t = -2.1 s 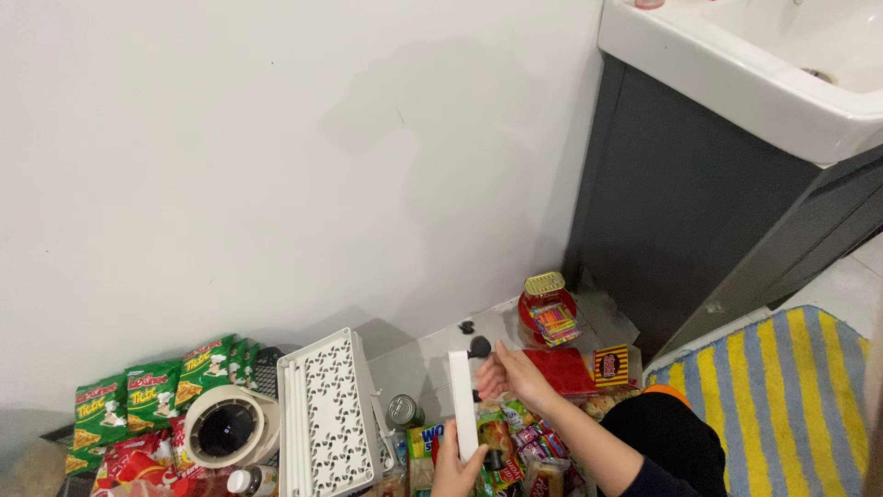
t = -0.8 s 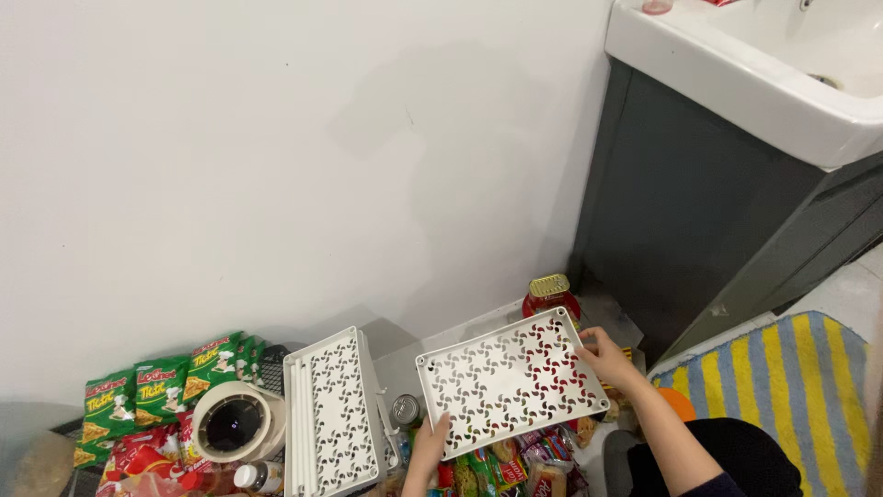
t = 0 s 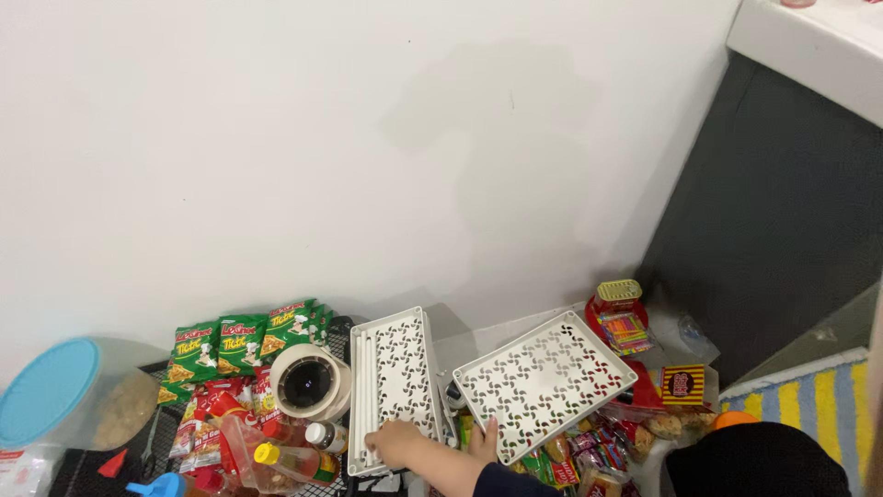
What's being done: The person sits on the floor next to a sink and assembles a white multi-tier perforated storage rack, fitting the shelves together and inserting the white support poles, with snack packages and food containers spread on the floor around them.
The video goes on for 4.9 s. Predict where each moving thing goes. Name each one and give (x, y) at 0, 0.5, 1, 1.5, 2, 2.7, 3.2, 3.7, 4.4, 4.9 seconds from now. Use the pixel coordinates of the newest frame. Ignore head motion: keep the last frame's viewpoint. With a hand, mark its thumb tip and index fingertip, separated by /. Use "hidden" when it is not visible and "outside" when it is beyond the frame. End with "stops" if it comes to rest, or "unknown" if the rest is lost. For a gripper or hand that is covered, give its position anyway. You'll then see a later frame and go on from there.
white perforated shelf with black wheels: (545, 384) (536, 378) (508, 372) (504, 373) (495, 371) (499, 377) (480, 366) (498, 378) (468, 318) (435, 327)
white support pole: (373, 389) (412, 375) (568, 341) (560, 354) (559, 352) (558, 351) (553, 346) (564, 355) (348, 322) (287, 346)
left hand: (497, 406)/(493, 417) (491, 409)/(475, 400) (473, 398)/(464, 373) (472, 398)/(464, 369) (466, 401)/(461, 370) (475, 405)/(467, 371) (460, 400)/(453, 372) (478, 409)/(467, 377) (420, 378)/(411, 374) (401, 402)/(384, 387)
right hand: (378, 459)/(369, 451) (421, 406)/(425, 406) (618, 376)/(611, 365) (613, 381)/(605, 374) (615, 375)/(608, 365) (601, 366)/(604, 368) (607, 369)/(613, 362) (609, 361)/(619, 382) (504, 483)/(509, 484) (352, 435)/(354, 400)

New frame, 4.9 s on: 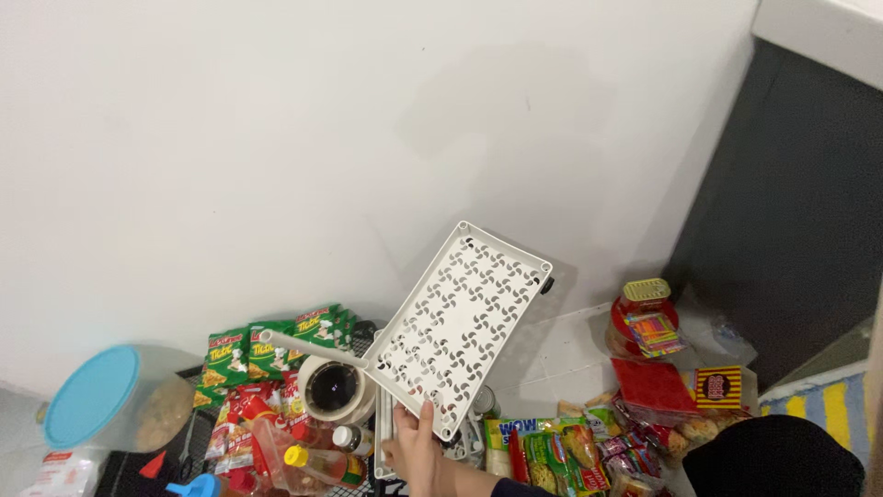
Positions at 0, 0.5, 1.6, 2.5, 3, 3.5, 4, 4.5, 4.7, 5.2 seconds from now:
white perforated shelf with black wheels: (458, 329) (447, 312) (506, 336) (547, 371) (555, 374) (543, 383) (544, 368) (534, 358) (546, 345) (582, 352)
white support pole: (315, 349) (318, 364) (522, 318) (551, 326) (512, 306) (483, 320) (493, 313) (601, 387) (645, 442) (651, 445)
white support pole: hidden (503, 460) (574, 415) (586, 435) (587, 378) (558, 381) (573, 372) (620, 456) (615, 459) (631, 406)
white support pole: (393, 392) (393, 392) (393, 392) (393, 392) (393, 392) (397, 381) (489, 381) (667, 299) (642, 305) (672, 295)
left hand: (426, 404)/(409, 389) (424, 390)/(408, 381) (492, 373)/(472, 375) (511, 386)/(497, 388) (520, 382)/(506, 387) (506, 390)/(494, 395) (508, 399)/(494, 392) (544, 414)/(504, 386) (556, 428)/(536, 399) (553, 436)/(558, 410)
right hand: (379, 436)/(380, 401) (530, 479)/(504, 480) (621, 424)/(626, 417) (630, 397)/(610, 434) (406, 446)/(391, 437) (393, 450)/(393, 437) (573, 467)/(533, 418) (652, 338)/(639, 344) (645, 347)/(637, 352) (619, 369)/(662, 376)

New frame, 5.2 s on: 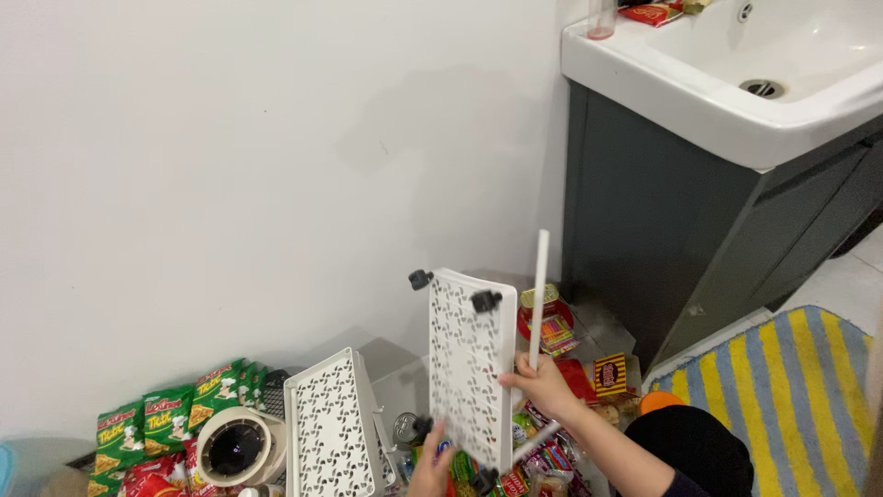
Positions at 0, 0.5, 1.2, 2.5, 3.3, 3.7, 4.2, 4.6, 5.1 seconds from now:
white perforated shelf with black wheels: (470, 366) (444, 401) (409, 398) (408, 390) (408, 401) (407, 397) (406, 400) (409, 398) (416, 407)
white support pole: (535, 442) (514, 441) (488, 439) (501, 440) (502, 460) (487, 468) (500, 457) (500, 460) (521, 440)
white support pole: (518, 408) (527, 360) (477, 363) (473, 373) (473, 383) (468, 400) (471, 384) (467, 395) (470, 402)
white support pole: (538, 301) (517, 455) (454, 404) (471, 403) (463, 402) (470, 417) (465, 400) (469, 403) (488, 382)
left hand: (458, 450)/(457, 425) (448, 452)/(391, 418) (424, 420)/(420, 420) (425, 423)/(420, 423) (421, 431)/(416, 435) (425, 431)/(412, 426) (424, 430)/(416, 431) (428, 428)/(420, 427) (432, 426)/(426, 423)
right hand: (499, 376)/(534, 376) (461, 462)/(472, 460) (499, 413)/(499, 410) (513, 396)/(511, 391) (504, 397)/(503, 380) (509, 413)/(513, 419) (502, 389)/(510, 386) (501, 374)/(516, 387) outside/(294, 495)

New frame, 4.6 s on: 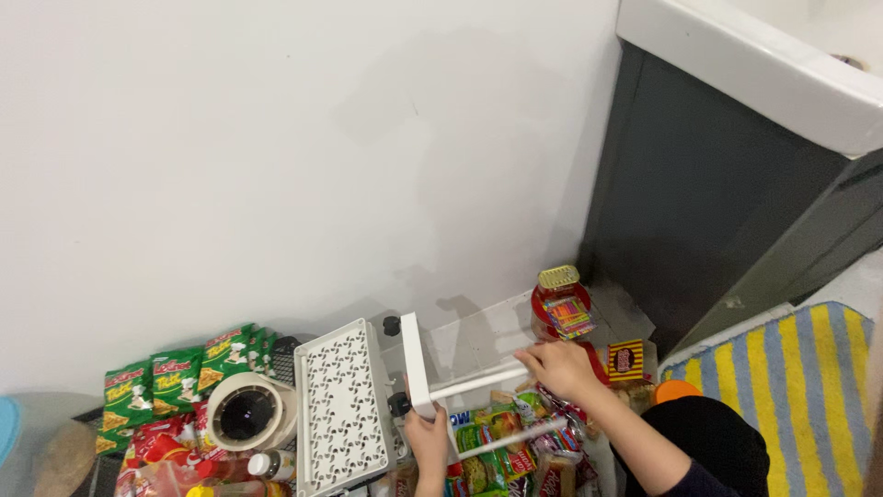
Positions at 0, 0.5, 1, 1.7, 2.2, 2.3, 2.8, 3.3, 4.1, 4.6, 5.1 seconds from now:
white perforated shelf with black wheels: (421, 373) (428, 383) (421, 392) (422, 389) (422, 388) (418, 382) (440, 376) (501, 389) (436, 389) stops
white support pole: (510, 439) (535, 422) (523, 450) (522, 450) (524, 447) (533, 439) (523, 436) (515, 417) (504, 387) (508, 395) (509, 400)
white support pole: (480, 373) (483, 381) (486, 389) (487, 387) (493, 383) (494, 382) (489, 364) (558, 325) (492, 317) (501, 326) (502, 332)
white support pole: (483, 382) (500, 362) (506, 388) (506, 385) (503, 379) (494, 371) (522, 407) (575, 442) (530, 441) (527, 456) (532, 472)
white support pole: (304, 418) (304, 418) (304, 418) (304, 412) (314, 398) (337, 407) (508, 299) (509, 315) (486, 359) (485, 357) (494, 369)
left hand: (440, 404)/(430, 402) (444, 403)/(438, 398) (444, 414)/(435, 408) (441, 412)/(435, 409) (439, 406)/(435, 405) (438, 402)/(435, 401) (463, 412)/(435, 393) (470, 439)/(457, 392) (444, 425)/(409, 390) (443, 429)/(412, 392) (446, 438)/(420, 393)
right hand: (520, 356)/(534, 370) (323, 477)/(304, 462) (296, 482)/(281, 457) (298, 476)/(296, 459) (318, 450)/(329, 419) (315, 439)/(325, 428) (524, 360)/(522, 360) (501, 377)/(503, 375) (531, 368)/(527, 358) (539, 357)/(525, 344) (526, 365)/(534, 378)

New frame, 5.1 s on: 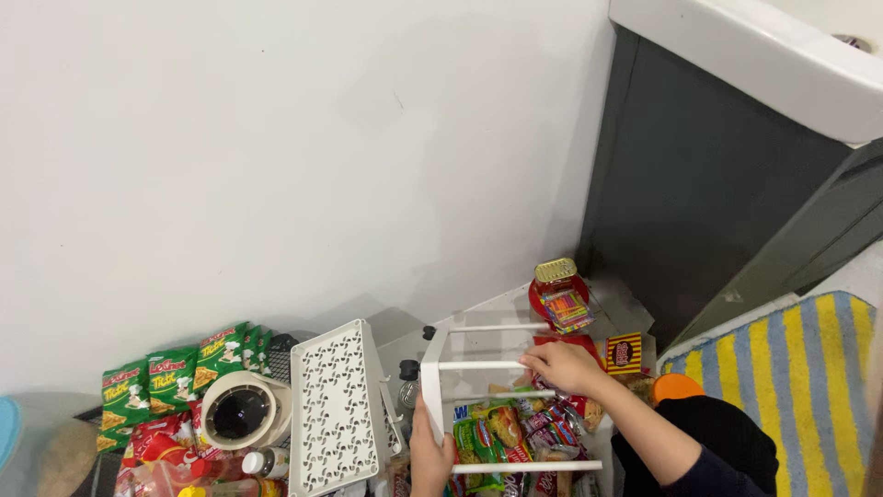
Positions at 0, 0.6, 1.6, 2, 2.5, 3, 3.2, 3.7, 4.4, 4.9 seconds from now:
white perforated shelf with black wheels: (436, 387) (412, 390) (411, 384) (455, 358) (465, 337) (466, 332) (467, 330) (466, 332) (473, 352) (473, 352)
white support pole: (504, 395) (478, 395) (498, 375) (558, 297) (534, 290) (521, 303) (523, 310) (523, 319) (526, 347) hidden
white support pole: (497, 327) (471, 324) (476, 311) (498, 248) (499, 246) (489, 259) (491, 263) (494, 271) (497, 283) (497, 283)
white support pole: (527, 467) (504, 462) (506, 427) (419, 386) (381, 354) (403, 366) (411, 371) (415, 380) (398, 387) hidden
white support pole: (488, 364) (472, 362) (456, 333) (370, 302) (378, 296) (391, 315) (395, 316) (401, 317) (401, 321) hidden
white perforated shelf tray: (335, 407) (335, 407) (335, 407) (335, 407) (335, 407) (335, 407) (335, 407) (335, 407) (333, 407) (395, 339)
left hand: (441, 434)/(415, 389) (420, 432)/(396, 388) (423, 423)/(386, 392) (404, 388)/(394, 364) (404, 367)/(393, 351) (409, 354)/(406, 344) (411, 357)/(411, 349) (415, 365)/(409, 360) (381, 433)/(371, 426) (406, 430)/(405, 422)
right hand: (520, 361)/(528, 373) (519, 366)/(522, 371) (567, 300)/(562, 288) (540, 322)/(548, 300) (525, 308)/(525, 304) (510, 299)/(518, 297) (510, 308)/(518, 315) (511, 317)/(511, 307) (512, 355)/(515, 352) (545, 345)/(537, 329)

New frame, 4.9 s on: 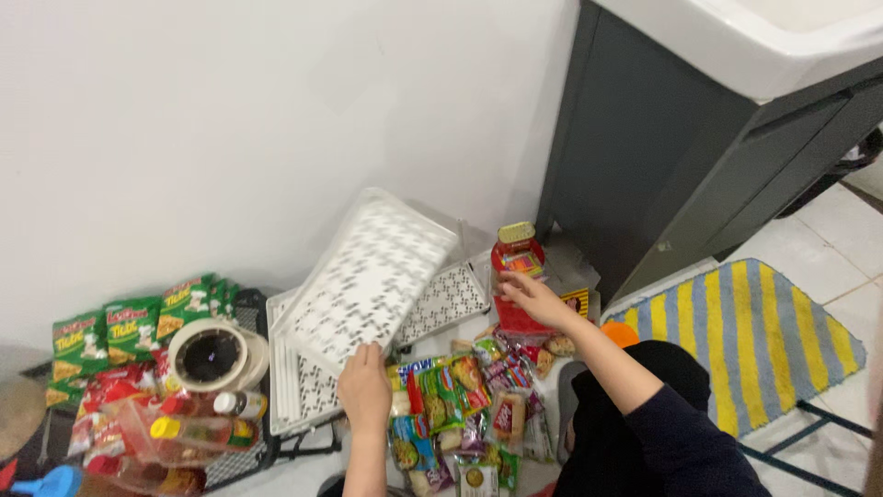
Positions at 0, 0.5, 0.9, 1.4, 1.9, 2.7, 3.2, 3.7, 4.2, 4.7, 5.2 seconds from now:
white perforated shelf tray: (367, 283) (423, 262) (417, 275) (420, 284) (423, 282) (423, 286) (422, 286) (422, 286) (425, 289) (425, 296) (427, 307)
left hand: (378, 362)/(377, 355) (382, 297)/(361, 286) (371, 305)/(375, 308) (374, 310)/(378, 315) (376, 306)/(382, 311) (371, 314)/(376, 317) (372, 313)/(377, 316) (370, 312)/(377, 315) (370, 311)/(379, 310) (362, 266)/(341, 274) (353, 270)/(357, 275)
right hand: (504, 287)/(497, 275) (482, 242)/(474, 240) (474, 251)/(468, 253) (472, 256)/(468, 255) (473, 252)/(469, 251) (477, 257)/(476, 270) (476, 255)/(477, 273) (479, 258)/(474, 269) (477, 254)/(470, 268) (459, 214)/(461, 217) (457, 220)/(460, 225)

